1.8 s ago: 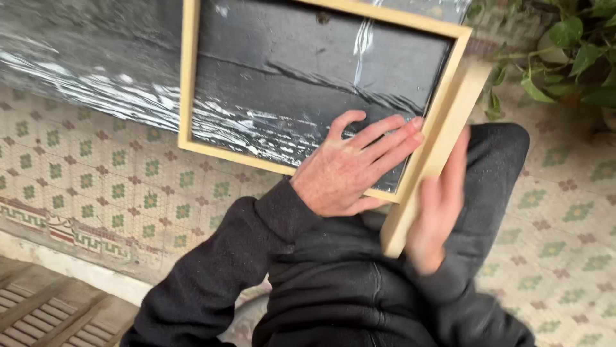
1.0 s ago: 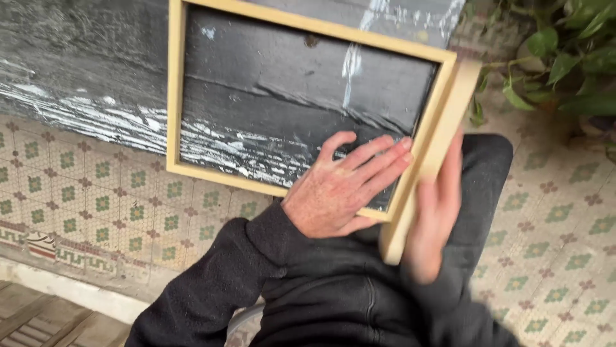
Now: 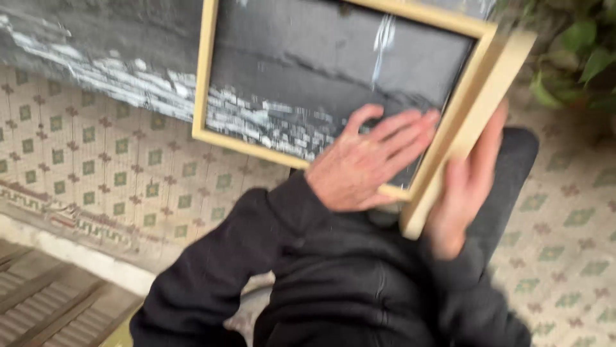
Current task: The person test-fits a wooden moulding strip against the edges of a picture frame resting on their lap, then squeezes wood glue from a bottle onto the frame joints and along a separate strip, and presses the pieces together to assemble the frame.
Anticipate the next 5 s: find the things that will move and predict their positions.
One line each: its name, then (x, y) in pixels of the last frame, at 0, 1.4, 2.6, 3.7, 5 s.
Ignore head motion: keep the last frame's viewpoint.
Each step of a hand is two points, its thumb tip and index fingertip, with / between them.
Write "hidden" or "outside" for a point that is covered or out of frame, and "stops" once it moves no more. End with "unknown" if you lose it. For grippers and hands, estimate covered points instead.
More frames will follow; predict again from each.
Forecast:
rectangular wooden picture frame: (337, 82) (323, 72) (323, 86) (349, 87) (335, 87)
wooden sanding block: (470, 135) (506, 142) (430, 196) (489, 173) (517, 192)
left hand: (400, 204)/(426, 128) (401, 204)/(436, 119) (402, 204)/(433, 131) (452, 160)/(439, 100) (358, 26)/outside
right hand: (460, 153)/(498, 107) (503, 149)/(533, 113) (416, 223)/(436, 192) (484, 180)/(503, 145) (511, 199)/(544, 158)

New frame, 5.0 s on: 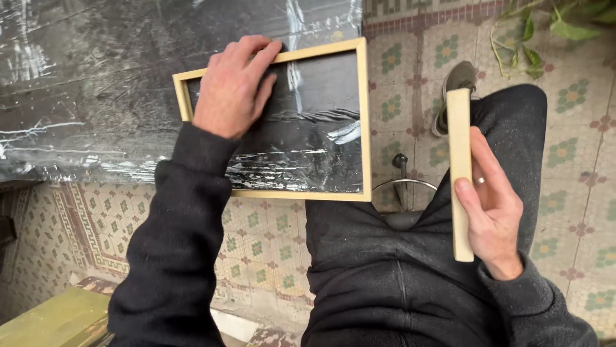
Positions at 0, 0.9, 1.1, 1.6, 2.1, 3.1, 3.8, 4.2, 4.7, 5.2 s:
rectangular wooden picture frame: (279, 125) (325, 76) (321, 83) (307, 88) (307, 88) (303, 88) (305, 76) (309, 85) (303, 81) (301, 86)
wooden sanding block: (461, 174) (425, 165) (411, 154) (406, 145) (394, 172) (392, 111) (381, 174) (384, 160) (381, 189) (380, 193)
left hand: (273, 82)/(274, 41) (254, 86)/(247, 77) (252, 77)/(243, 70) (371, 208)/(358, 138) (372, 192)/(372, 136) (373, 200)/(370, 144) (360, 189)/(367, 130) (368, 190)/(368, 125) (366, 190)/(367, 119) (365, 188)/(363, 118)
right hand: (457, 182)/(476, 136) (442, 167)/(421, 126) (426, 163)/(410, 116) (418, 152)/(405, 104) (389, 179)/(409, 141) (385, 109)/(410, 63) (379, 181)/(398, 138) (381, 168)/(403, 125) (380, 197)/(398, 154) (379, 200)/(399, 157)

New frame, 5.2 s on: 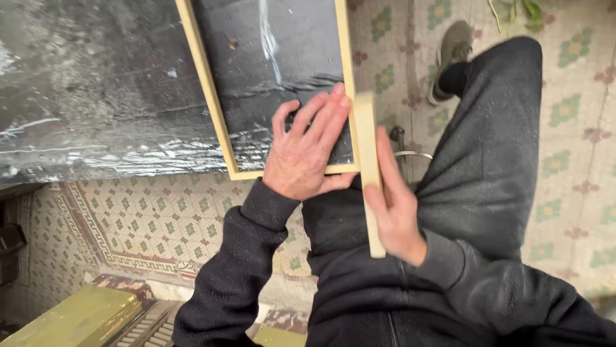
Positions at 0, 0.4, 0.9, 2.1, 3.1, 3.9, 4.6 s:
rectangular wooden picture frame: (271, 69) (271, 65) (273, 73) (257, 71) (260, 77) (270, 84) (267, 80)
wooden sanding block: (370, 174) (368, 177) (366, 169) outside (352, 83) (348, 20) (347, 24)
left hand: (355, 170)/(342, 96) (355, 172)/(343, 97) (349, 173)/(335, 100) (338, 200)/(330, 115) (336, 207)/(332, 118) (345, 198)/(341, 120) (346, 198)/(342, 121)
right hand: (369, 182)/(385, 134) (366, 168)/(380, 119) (364, 161)/(375, 114) outside (347, 83)/(368, 38) (348, 27)/outside (344, 31)/outside

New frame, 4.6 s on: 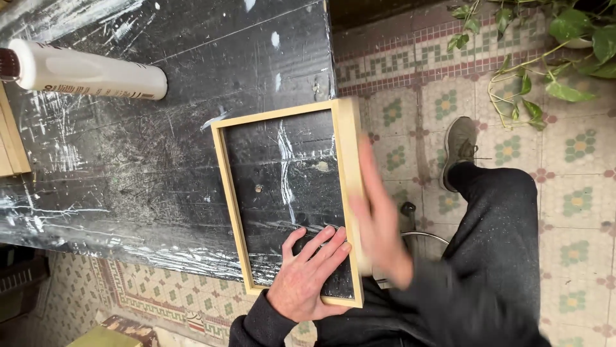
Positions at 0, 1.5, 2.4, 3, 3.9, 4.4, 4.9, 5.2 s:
rectangular wooden picture frame: (289, 205) (297, 209) (299, 196) (301, 200) (298, 196) (296, 194) (295, 201) (293, 199)
wooden sanding block: (354, 185) (355, 112) (359, 164) (349, 208) (340, 261) (335, 298) (354, 228) (344, 301)
left hand: (346, 312)/(348, 246) (344, 313)/(346, 245) (352, 309)/(342, 238) (347, 307)/(339, 237) (342, 308)/(333, 236) (347, 307)/(333, 239) (341, 315)/(333, 242) (342, 308)/(332, 244)
right hand: (351, 190)/(366, 143) (365, 113)/(367, 71) (351, 152)/(368, 113) (349, 207)/(357, 182) (337, 277)/(347, 247) (333, 309)/(342, 276) (347, 245)/(366, 209) (342, 318)/(351, 287)

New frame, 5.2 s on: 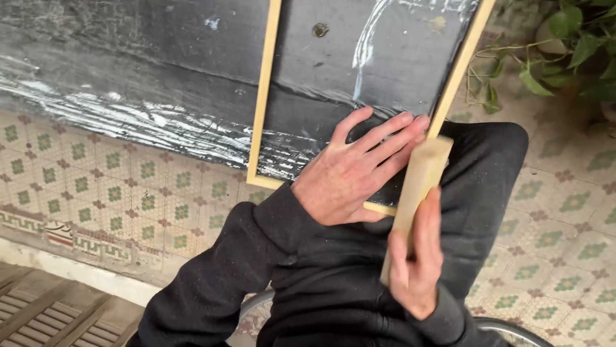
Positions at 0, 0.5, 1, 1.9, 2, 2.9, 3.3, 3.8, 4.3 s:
rectangular wooden picture frame: (362, 67) (366, 81) (363, 80) (365, 69) (352, 68) (350, 101) (350, 102) (351, 103) (377, 95)
wooden sanding block: (415, 207) (424, 206) (424, 190) (564, 37) (514, 90) outside (490, 14) outside (512, 182)
left hand: (384, 220)/(421, 135) (381, 233)/(422, 147) (382, 232)/(413, 145) (374, 233)/(415, 136) (376, 230)/(416, 131) (391, 244)/(416, 167) (375, 246)/(417, 164) (378, 233)/(420, 174) (465, 93)/(451, 32)
right hand: (403, 228)/(438, 189) (411, 228)/(438, 193) (411, 214)/(436, 177) (572, 30)/outside (508, 102)/(540, 68) (506, 8)/outside (475, 31)/outside outside (511, 180)/(532, 146)

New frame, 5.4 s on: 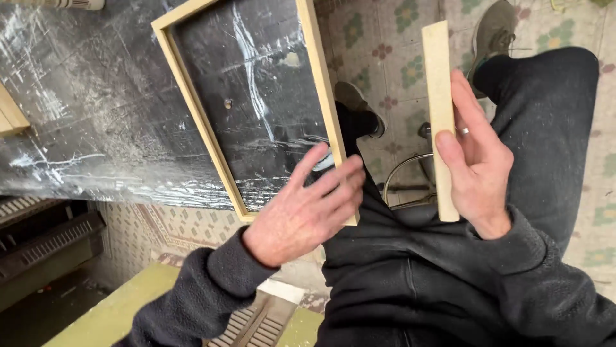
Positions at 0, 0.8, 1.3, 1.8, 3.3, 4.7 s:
rectangular wooden picture frame: (262, 111) (248, 118) (270, 141) (270, 130) (249, 134) (239, 133)
wooden sanding block: (441, 121) (470, 193) (412, 227) (405, 209) (338, 100) (326, 153)
left hand: (339, 223)/(355, 186) (172, 12)/outside (172, 164)/(162, 158) (184, 165)/(173, 160) (351, 212)/(334, 161) (338, 216)/(314, 156)
right hand: (439, 134)/(456, 84) (477, 209)/(467, 138) (421, 251)/(403, 170) (413, 234)/(388, 146) (337, 103)/(352, 44) (320, 175)/(340, 112)

